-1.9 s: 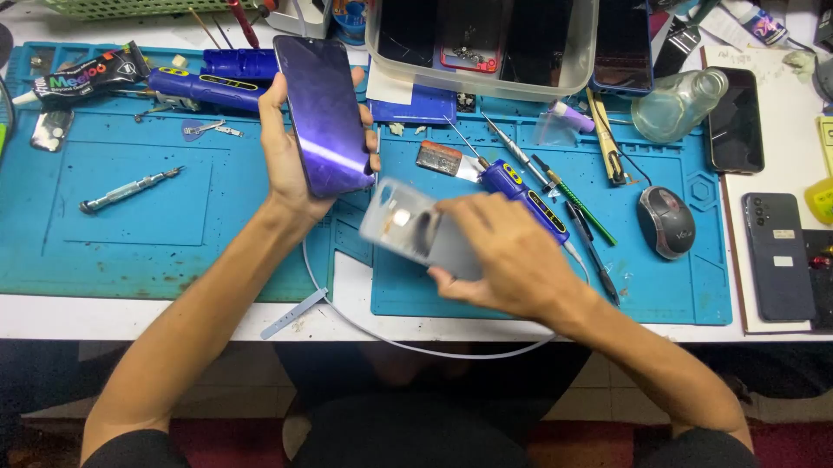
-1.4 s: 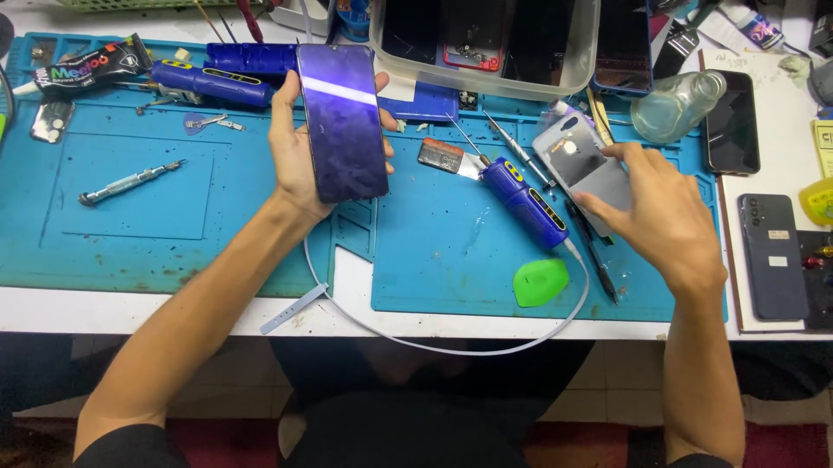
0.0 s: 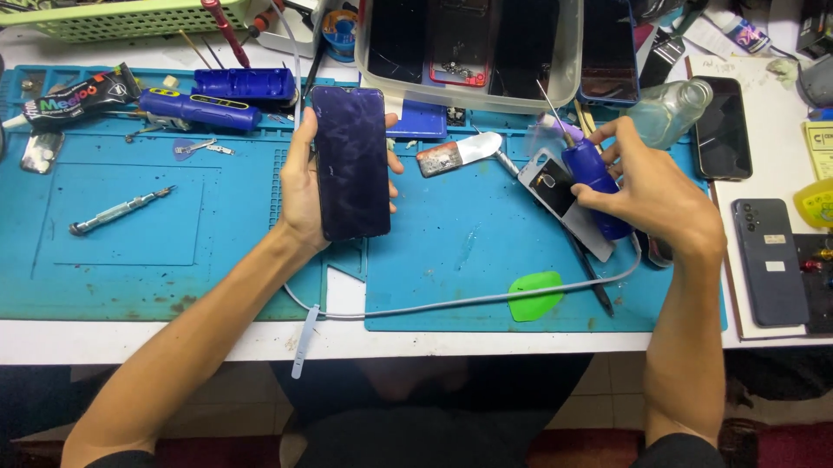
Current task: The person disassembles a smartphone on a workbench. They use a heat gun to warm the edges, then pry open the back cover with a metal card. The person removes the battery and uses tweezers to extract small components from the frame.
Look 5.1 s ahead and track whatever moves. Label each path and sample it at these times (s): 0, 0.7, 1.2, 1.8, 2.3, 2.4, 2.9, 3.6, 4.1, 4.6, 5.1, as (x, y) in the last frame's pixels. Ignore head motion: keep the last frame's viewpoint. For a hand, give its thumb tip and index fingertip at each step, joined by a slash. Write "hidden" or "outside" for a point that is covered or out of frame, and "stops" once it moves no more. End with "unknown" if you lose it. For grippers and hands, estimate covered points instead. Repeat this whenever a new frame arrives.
black smartphone body: (353, 162) (357, 167) (358, 166) (435, 163) (446, 170) (447, 169) (446, 171) (444, 169) (436, 173) (445, 177) (437, 175)
blue corded rotary tool: (595, 186) (606, 185) (614, 184) stops
metal pry card with orange grip: (459, 153) (459, 153) (458, 171) (559, 135) (567, 180) (570, 177) (561, 175) (551, 177) (527, 183) (545, 183) (525, 187)
left hand: (311, 111)/(399, 119) (327, 118)/(403, 122) (331, 122)/(396, 117) (462, 154)/(483, 125) (466, 179)/(488, 159) (468, 179)/(489, 157) (467, 177)/(491, 141) (464, 174)/(475, 117) (452, 165)/(463, 107) (464, 182)/(480, 132) (463, 161)/(482, 124)
right hand: (571, 193)/(592, 146) (520, 166)/(520, 138) (486, 160)/(489, 159) (500, 149)/(514, 143) (505, 160)/(518, 160) (509, 157)/(522, 156) (500, 155)/(512, 157) (492, 145)/(502, 148) (473, 166)/(481, 167) (487, 161)/(497, 169) (471, 171)/(480, 173)

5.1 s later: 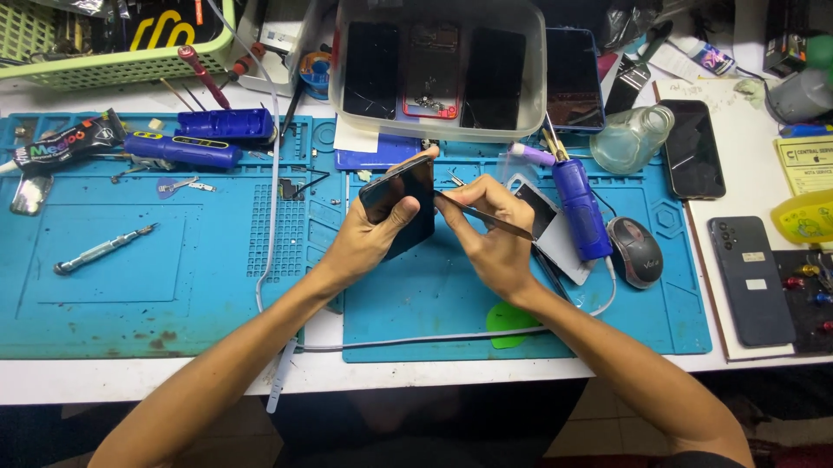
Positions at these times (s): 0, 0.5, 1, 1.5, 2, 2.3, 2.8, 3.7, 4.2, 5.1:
black smartphone body: (401, 208) (390, 209) (395, 212) (395, 221) (398, 219) (402, 219) (393, 217) (408, 244) (406, 251) (406, 261)
metal pry card with orange grip: (487, 217) (486, 205) (485, 214) (489, 200) (492, 195) (492, 188) (477, 177) (483, 169) (479, 175) (470, 186)
left hand: (424, 194)/(443, 158) (402, 191)/(424, 162) (405, 200)/(424, 178) (410, 199)/(428, 182) (403, 190)/(430, 196) (405, 187)/(435, 194) (336, 151)/(432, 181) (383, 166)/(447, 245) (408, 187)/(441, 249) (422, 212)/(451, 250)
right hand: (438, 202)/(447, 204) (428, 213)/(440, 212) (431, 204)/(435, 206) (430, 218)/(443, 218) (419, 213)/(426, 215) (433, 196)/(446, 194) (456, 180)/(457, 174) (463, 181)/(464, 172) (462, 181)/(461, 177) (444, 197)/(446, 195)

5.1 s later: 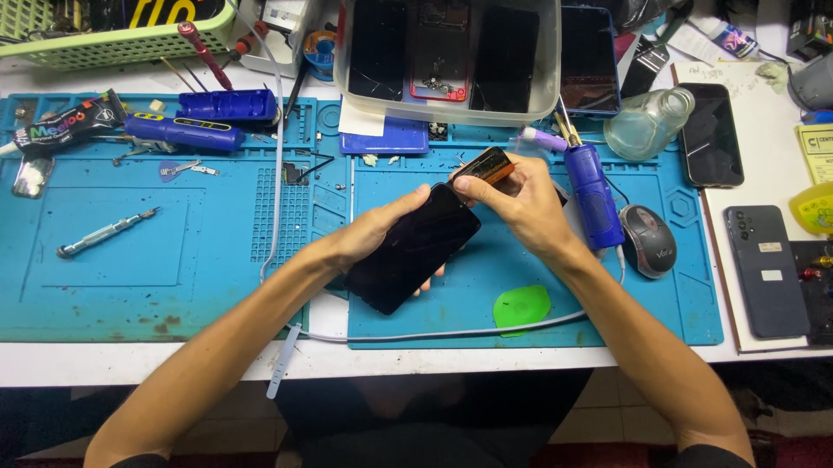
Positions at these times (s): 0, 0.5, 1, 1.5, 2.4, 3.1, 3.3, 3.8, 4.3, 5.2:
black smartphone body: (414, 248) (414, 253) (413, 260) (414, 247) (375, 187) (374, 195) (374, 195) (393, 226) (369, 194) (343, 170)
metal pry card with orange grip: (480, 172) (476, 177) (473, 185) (485, 169) (446, 238) (446, 230) (446, 231) (459, 207) (443, 227) (417, 244)
left hand: (431, 198)/(460, 237) (436, 210)/(463, 241) (435, 205)/(456, 256) (376, 164)/(458, 232) (353, 122)/(384, 124) (349, 120)/(382, 114) (348, 119)/(383, 115) (392, 150)/(430, 154) (348, 114)/(383, 112) (277, 107)/(312, 97)
right hand: (454, 183)/(455, 181) (450, 189)/(452, 189) (449, 199)/(444, 198) (466, 183)/(468, 185) (422, 248)/(425, 246) (427, 227)/(427, 235) (426, 229)/(426, 237) (439, 197)/(434, 204) (424, 220)/(426, 230) (410, 237)/(412, 257)

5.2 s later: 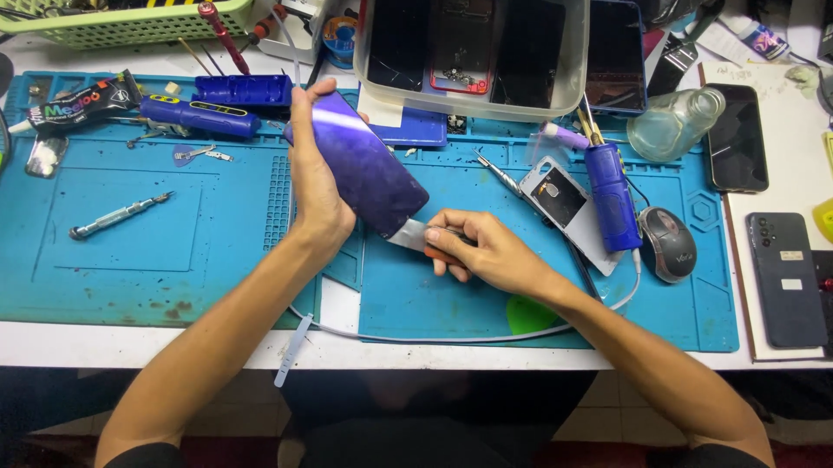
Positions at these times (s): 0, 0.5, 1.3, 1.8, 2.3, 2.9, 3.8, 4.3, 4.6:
black smartphone body: (361, 162) (412, 131) (437, 135) (435, 155) (415, 156) (411, 147) (391, 166) (388, 192) (391, 200)
metal pry card with orange grip: (432, 241) (510, 172) (503, 179) (500, 197) (460, 196) (480, 201) (480, 196) (462, 189) (462, 189)
white phone battery with yellow edges: hidden hidden hidden hidden hidden hidden (421, 179) (407, 210) (406, 218)
left hand: (297, 96)/(332, 87) (357, 108)/(339, 60) (402, 141)/(385, 130) (415, 162)/(397, 79) (419, 172)/(448, 134) (447, 183)/(417, 162) (391, 153)/(393, 124) (344, 110)/(389, 130) (325, 112)/(388, 138)
right hand: (426, 234)/(427, 253) (496, 159)/(494, 179) (491, 160)/(481, 172) (471, 181)/(470, 184) (450, 202)/(451, 203) (473, 203)/(476, 209) (450, 210)/(442, 170) (436, 229)/(432, 184) (426, 241)/(431, 191)

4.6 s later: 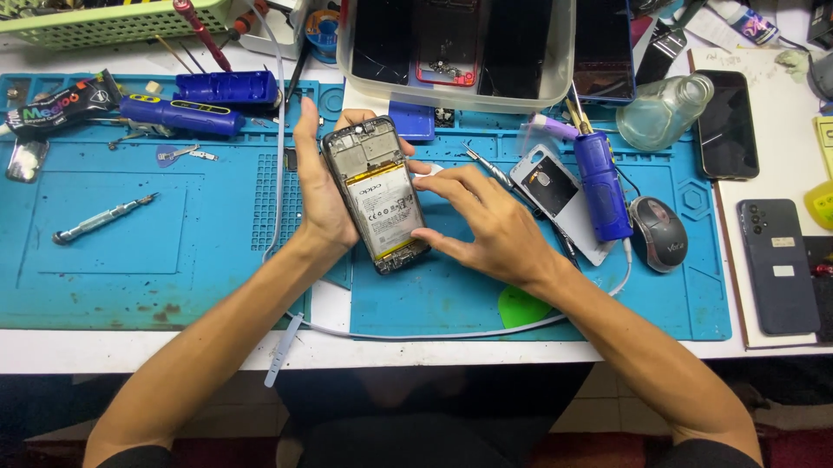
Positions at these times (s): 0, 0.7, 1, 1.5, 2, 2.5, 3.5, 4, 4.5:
black smartphone body: (377, 194) (376, 195) (380, 197) (371, 188) (353, 172) (393, 191) (415, 149) (431, 138) (465, 125)
phone display panel: hidden hidden hidden hidden hidden hidden (363, 140) (371, 137) (383, 149)
white phone battery with yellow edges: (387, 209) (382, 212) (384, 214) (438, 167) (436, 210) (435, 233) stops
left hand: (306, 105)/(373, 131) (320, 121)/(371, 132) (324, 123)/(375, 135) (313, 109)/(365, 123) (288, 85)/(340, 111) (310, 136)/(361, 141) (436, 188)/(437, 147) (443, 176)/(437, 148) (433, 168)/(431, 124)
right hand: (415, 235)/(418, 183) (405, 243)/(397, 227) (402, 260)/(397, 261) (462, 185)/(444, 181) (411, 259)/(425, 217) (396, 256)/(419, 165) (418, 220)/(465, 132) (423, 213)/(468, 123) (431, 205)/(494, 109)

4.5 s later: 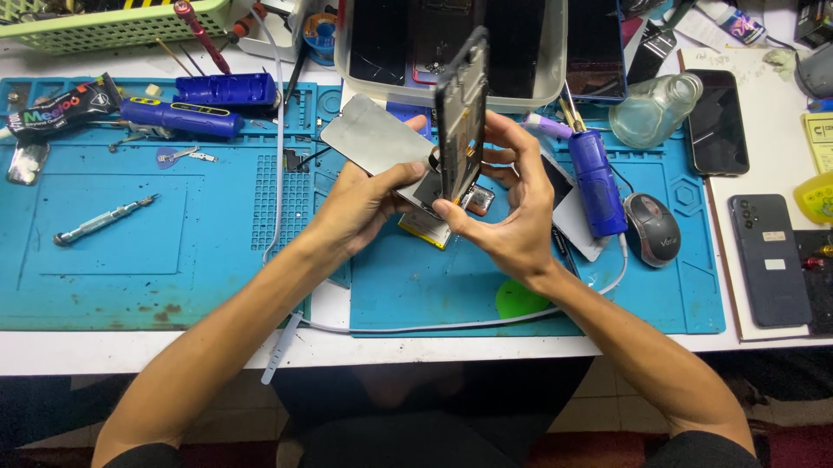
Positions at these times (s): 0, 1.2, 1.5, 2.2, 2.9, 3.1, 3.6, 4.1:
black smartphone body: (461, 124) (538, 180) (577, 132) (454, 179) (441, 201) stops
phone display panel: (381, 148) (355, 130) (333, 117) (343, 125) (341, 126) (342, 121) (341, 117) (336, 116)
blue corded rotary tool: (596, 183) (596, 183) (596, 183) (596, 183) (596, 183) (596, 183) (595, 179) (611, 133)
left hand: (430, 167)/(427, 124) (371, 128)/(380, 116) (357, 117)/(334, 70) (358, 125)/(359, 73) (354, 127)/(366, 85) (355, 109)/(373, 97) (360, 113)/(348, 65) (361, 119)/(343, 63)
right hand: (429, 203)/(489, 108) (439, 198)/(525, 122) (500, 179)/(556, 87) (448, 200)/(449, 157) (452, 189)/(448, 161) (469, 175)/(469, 153) (573, 161)/(614, 166) (569, 125)/(610, 101)

